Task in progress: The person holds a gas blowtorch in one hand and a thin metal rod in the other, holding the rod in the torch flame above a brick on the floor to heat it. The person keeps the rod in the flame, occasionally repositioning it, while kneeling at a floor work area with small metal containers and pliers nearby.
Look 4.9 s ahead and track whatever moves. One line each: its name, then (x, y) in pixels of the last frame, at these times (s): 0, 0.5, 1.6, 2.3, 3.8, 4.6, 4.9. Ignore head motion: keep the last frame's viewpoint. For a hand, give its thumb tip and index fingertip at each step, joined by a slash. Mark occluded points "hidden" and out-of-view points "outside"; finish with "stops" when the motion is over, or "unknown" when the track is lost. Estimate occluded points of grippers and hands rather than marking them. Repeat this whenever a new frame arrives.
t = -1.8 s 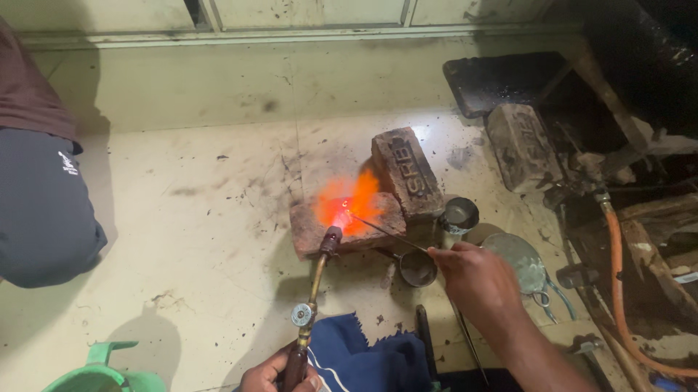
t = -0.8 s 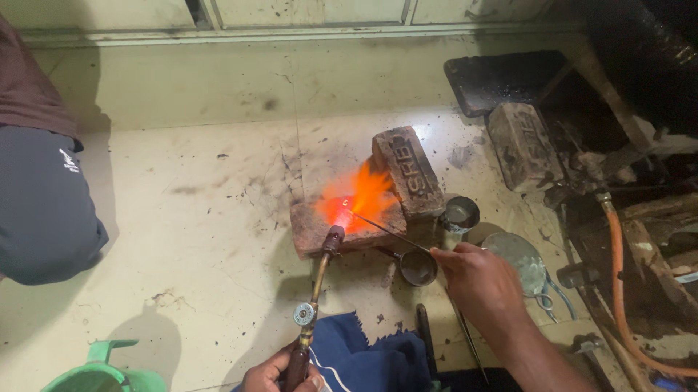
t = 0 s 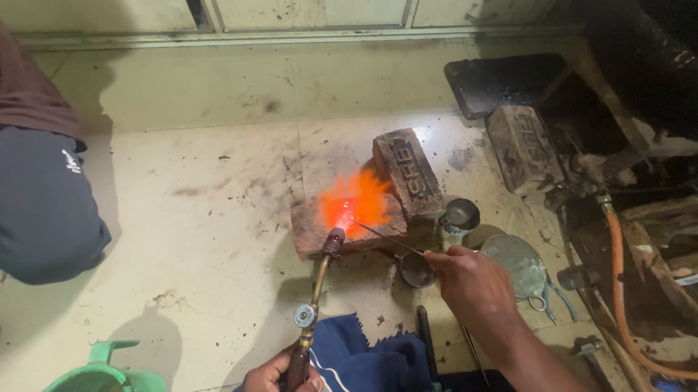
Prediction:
right hand: (435, 265)/(425, 255) (439, 265)/(426, 253) (442, 270)/(429, 257) (448, 280)/(435, 266) (438, 271)/(427, 257) stops

